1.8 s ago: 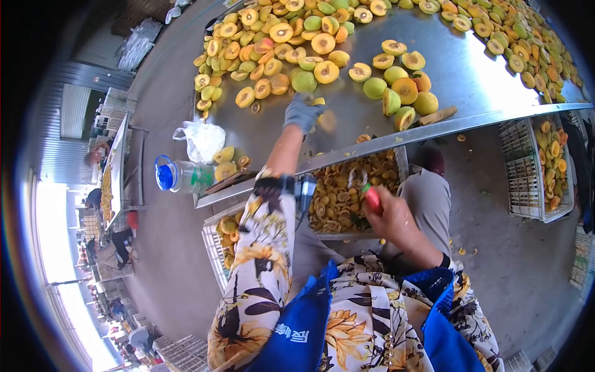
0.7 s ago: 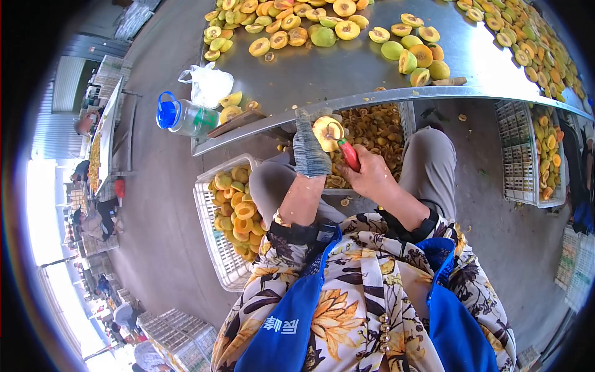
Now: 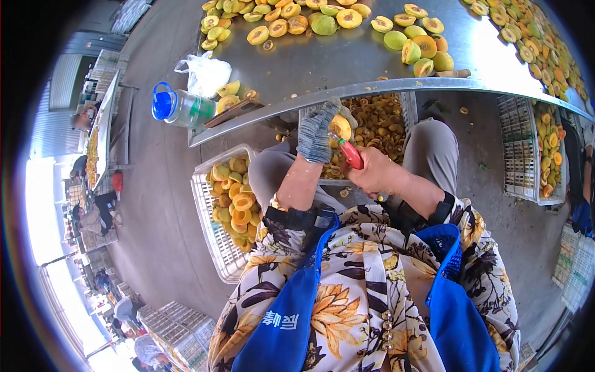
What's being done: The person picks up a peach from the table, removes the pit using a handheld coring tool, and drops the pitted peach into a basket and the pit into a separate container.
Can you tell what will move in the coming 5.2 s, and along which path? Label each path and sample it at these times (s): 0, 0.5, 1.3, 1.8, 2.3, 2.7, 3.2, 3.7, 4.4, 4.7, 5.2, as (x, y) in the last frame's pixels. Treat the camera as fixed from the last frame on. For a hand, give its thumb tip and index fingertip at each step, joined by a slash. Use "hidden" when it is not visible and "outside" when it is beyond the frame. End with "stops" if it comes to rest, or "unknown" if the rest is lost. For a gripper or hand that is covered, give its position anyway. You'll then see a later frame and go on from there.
red-handled coring tool: (349, 152) (355, 155) (435, 126) (407, 100) (372, 119) (367, 120) (353, 137) (355, 140) (362, 142) (358, 151) (357, 148)
yellow peach half: (338, 128) (276, 148) hidden hidden hidden hidden hidden hidden hidden hidden hidden
yellow-green peach half: (410, 52) (410, 52) (406, 52) (375, 102) (343, 116) (347, 123) (338, 123) (339, 118) (349, 119) (350, 125) (344, 128)
left hand: (331, 101)/(343, 110) (263, 131)/(271, 130) (412, 56)/(409, 48) (352, 87)/(365, 77) (321, 104)/(341, 100) (332, 116)/(337, 107) (315, 107)/(332, 103) (319, 109)/(325, 99) (335, 112)/(337, 103) (334, 110)/(337, 104) (343, 106)/(349, 105)
right hand: (348, 176)/(346, 172) (360, 170)/(356, 168) (421, 135)/(427, 123) (386, 106)/(384, 106) (351, 127)/(357, 120) (356, 129)/(364, 117) (343, 151)/(350, 137) (345, 155)/(358, 150) (355, 156)/(366, 147) (353, 167)/(359, 154) (355, 166)/(360, 153)

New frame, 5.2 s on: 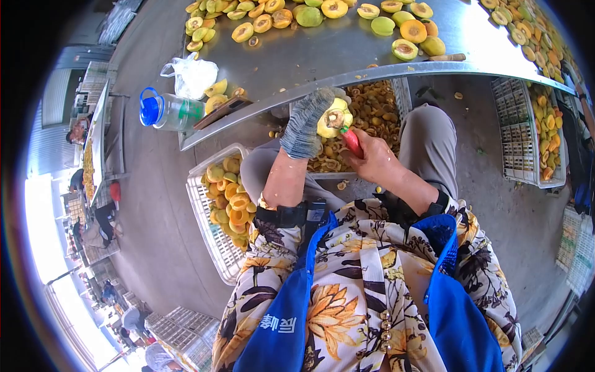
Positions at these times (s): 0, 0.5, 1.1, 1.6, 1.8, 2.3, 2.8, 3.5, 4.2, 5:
red-handled coring tool: (350, 139) (342, 150) (340, 156) (340, 156) (343, 153) (335, 152) (325, 156) (319, 158) (358, 129) (302, 172)
yellow-green peach half: (334, 118) (332, 128) (326, 134) (329, 136) (327, 135) (329, 132) (322, 135) (326, 136) (308, 131) (278, 153)
left hand: (331, 95)/(338, 94) (326, 102)/(332, 101) (318, 105)/(326, 110) (319, 111)/(325, 113) (317, 113)/(329, 113) (323, 117)/(327, 116) (310, 117)/(317, 116) (318, 116)/(323, 121) (281, 113)/(299, 112) (248, 140)/(265, 132)
right hand: (348, 157)/(352, 144) (340, 168)/(343, 160) (343, 169)/(344, 159) (338, 175)/(339, 171) (336, 171)/(342, 164) (333, 173)/(334, 170) (324, 178)/(323, 174) (318, 178)/(315, 174) (348, 146)/(350, 141) (298, 191)/(311, 173)

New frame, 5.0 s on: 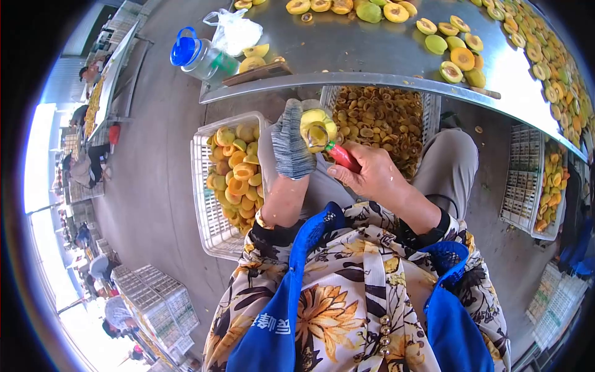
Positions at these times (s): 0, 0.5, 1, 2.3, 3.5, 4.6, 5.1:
red-handled coring tool: (339, 154) (335, 164) (370, 149) (441, 107) (381, 149) (373, 147) (371, 151)
yellow-green peach half: (317, 129) (331, 131) (266, 127) hidden hidden hidden hidden
green-skinned peach half: (451, 72) (451, 72) (451, 72) (404, 106) (367, 126) (363, 124) (371, 127)
left hand: (291, 106)/(309, 104) (308, 102)/(328, 108) (239, 120)/(254, 110) (412, 79)/(416, 81) (376, 93)/(380, 99) (366, 89)/(375, 102) (369, 89)/(379, 111)
right hand: (331, 172)/(346, 158) (331, 191)/(329, 188) (372, 157)/(376, 150) (426, 110)/(426, 99) (383, 164)/(386, 154) (369, 170)/(364, 159) (366, 178)/(358, 167)

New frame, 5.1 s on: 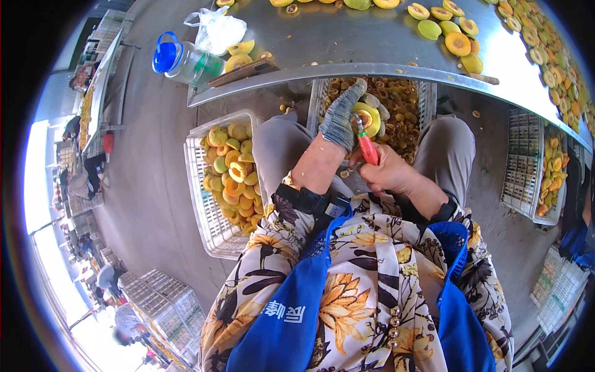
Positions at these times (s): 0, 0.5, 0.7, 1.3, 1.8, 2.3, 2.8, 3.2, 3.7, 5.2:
red-handled coring tool: (366, 146) (370, 138) (389, 126) (392, 124) (446, 123) (389, 116) (379, 133) (373, 141) (366, 144) (374, 133)
green-skinned peach half: (365, 120) (361, 104) (338, 93) hidden hidden hidden hidden hidden hidden hidden
green peach half: (429, 30) (429, 30) (429, 30) (429, 30) (424, 27) (362, 91) (371, 106) (368, 114) (358, 117) hidden
left hand: (360, 82)/(372, 104) (333, 72)/(358, 82) (308, 65)/(335, 72) (334, 59)/(327, 40) (425, 34)/(415, 15) (340, 66)/(356, 71) (358, 80)/(366, 81) (374, 85)/(377, 92) (358, 89)/(362, 90) (245, 133)/(238, 122)
right hand: (362, 175)/(353, 164) (367, 167)/(357, 158) (386, 142)/(381, 134) (389, 138)/(394, 126) (435, 130)/(444, 117) (383, 128)/(392, 109) (379, 151)/(384, 137) (375, 160)/(374, 147) (365, 172)/(356, 162) (371, 148)/(374, 142)

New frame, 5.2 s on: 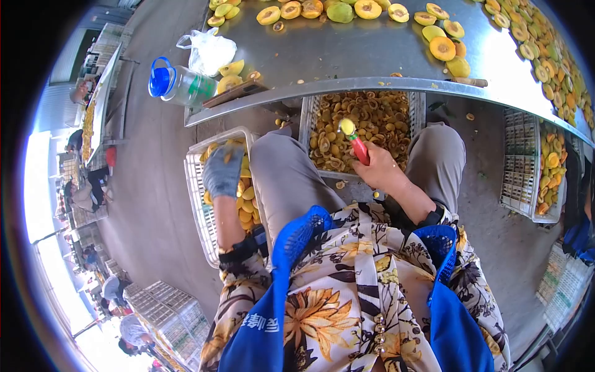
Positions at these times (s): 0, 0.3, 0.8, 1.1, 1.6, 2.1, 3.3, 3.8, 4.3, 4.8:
red-handled coring tool: (358, 147) (349, 147) (402, 122) (419, 132) (414, 137) (420, 129) (325, 179) (334, 155) (305, 156) (323, 125)
large orange peach half: (443, 48) (443, 48) (443, 48) (443, 48) (420, 56) hidden (309, 74) stops
yellow peach half: (457, 66) (457, 66) (457, 66) (457, 66) (434, 74) (346, 67) stops
orange-red peach half: (457, 49) (457, 49) (457, 49) (459, 48) hidden hidden (326, 54) stops
yellow-green peach half: (433, 33) (433, 33) (433, 33) (421, 32) (399, 31) (285, 56) stops
yellow peach half with pit: (453, 29) (453, 29) (453, 29) (458, 28) (449, 57) (364, 52) stops
golden peach half with pit: (437, 11) (437, 11) (437, 11) (444, 13) (419, 14) stops
left hand: (238, 152)/(231, 141) (327, 131)/(322, 107) (425, 62)/(420, 36) (470, 44)/(460, 19) (453, 73)/(453, 50) (426, 11)/(420, 11) (393, 61)/(383, 61) (376, 94)/(371, 84) (383, 96)/(388, 83) (367, 92)/(366, 79)
right hand: (355, 162)/(359, 155) (355, 159)/(358, 153) (402, 134)/(407, 129) (422, 142)/(425, 131) (425, 149)/(425, 142) (412, 134)/(417, 112) (328, 199)/(335, 171) (335, 185)/(346, 155) (322, 172)/(318, 154) (338, 136)/(349, 126)

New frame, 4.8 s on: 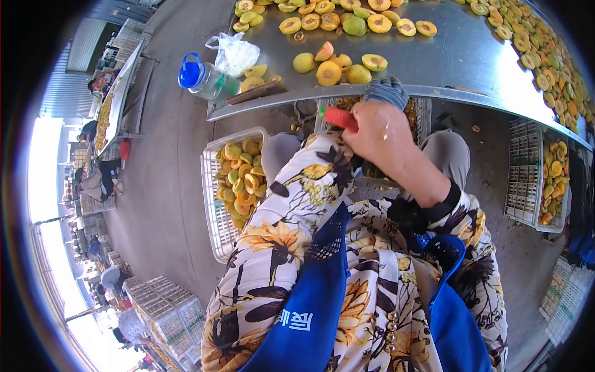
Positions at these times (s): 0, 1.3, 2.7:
red-handled coring tool: (337, 117) (383, 114) (364, 154)
large orange peach half: (328, 73) (362, 105) (351, 131)
left hand: (375, 95)/(375, 84) (342, 92)/(362, 95) (359, 107)/(363, 110)
right hand: (349, 127)/(358, 119) (371, 121)/(379, 90) (370, 168)/(373, 156)

